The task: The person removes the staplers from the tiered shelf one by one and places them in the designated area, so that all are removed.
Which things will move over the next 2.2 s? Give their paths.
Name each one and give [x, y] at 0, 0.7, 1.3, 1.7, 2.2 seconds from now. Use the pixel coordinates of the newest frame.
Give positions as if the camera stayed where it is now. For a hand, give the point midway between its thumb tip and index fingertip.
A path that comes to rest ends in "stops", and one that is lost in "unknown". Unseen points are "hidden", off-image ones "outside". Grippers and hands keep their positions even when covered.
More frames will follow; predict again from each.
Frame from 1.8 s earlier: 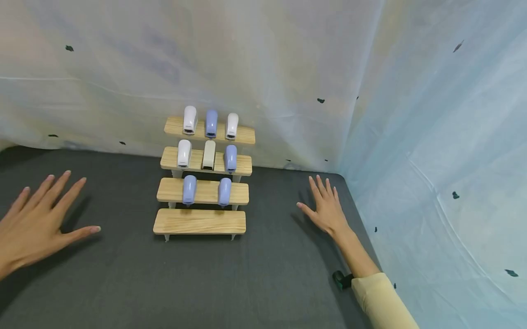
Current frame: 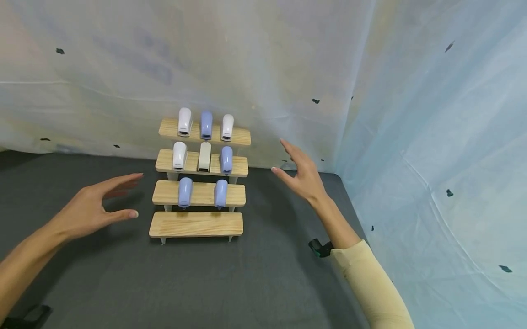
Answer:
left hand: [135, 196] [152, 192] [157, 191] stops
right hand: [274, 154] [256, 137] [242, 128] [234, 125] [225, 124]

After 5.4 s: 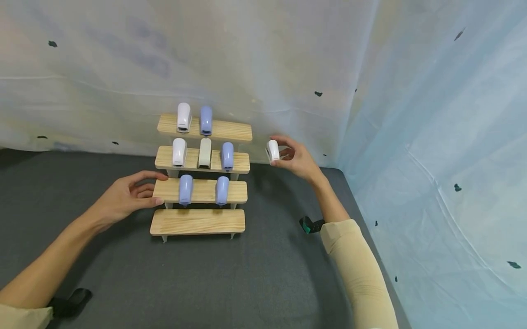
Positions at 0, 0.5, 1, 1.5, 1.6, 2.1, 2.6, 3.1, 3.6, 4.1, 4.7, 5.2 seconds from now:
small white stapler: [273, 151] [272, 159] [270, 163] [267, 165] [267, 166] [265, 170] stops
right hand: [268, 151] [268, 158] [266, 162] [263, 165] [263, 165] [261, 170] [261, 171] [262, 170] [267, 165] [270, 158] [270, 149] [263, 138]

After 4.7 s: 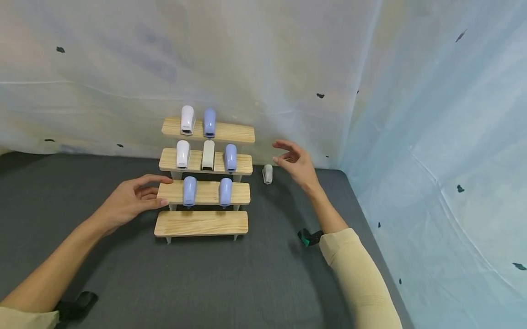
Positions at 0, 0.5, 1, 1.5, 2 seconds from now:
right hand: [272, 151] [266, 140] [249, 129] [236, 125] [222, 119]

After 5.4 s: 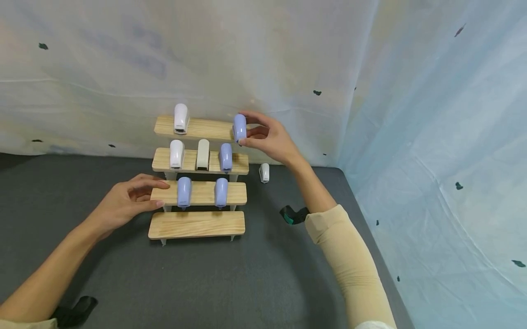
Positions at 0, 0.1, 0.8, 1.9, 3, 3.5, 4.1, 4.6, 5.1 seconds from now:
small blue stapler: [240, 129] [244, 130] [262, 140] [273, 161] [276, 169] [275, 171] stops
right hand: [236, 127] [241, 128] [259, 139] [270, 159] [274, 168] [273, 170] [273, 172] [276, 170] [280, 167]

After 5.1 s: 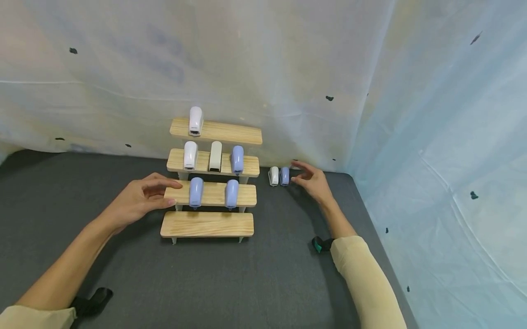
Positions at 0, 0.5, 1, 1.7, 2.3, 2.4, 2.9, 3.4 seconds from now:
right hand: [290, 171] [291, 166] [287, 157] [276, 142] [259, 134] [256, 133] [241, 127] [227, 122]

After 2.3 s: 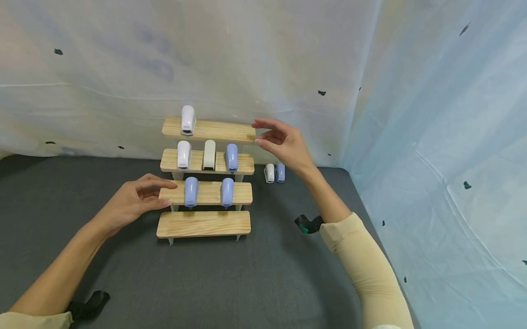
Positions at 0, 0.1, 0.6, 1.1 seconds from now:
right hand: [253, 131] [249, 130] [234, 125] [219, 120]

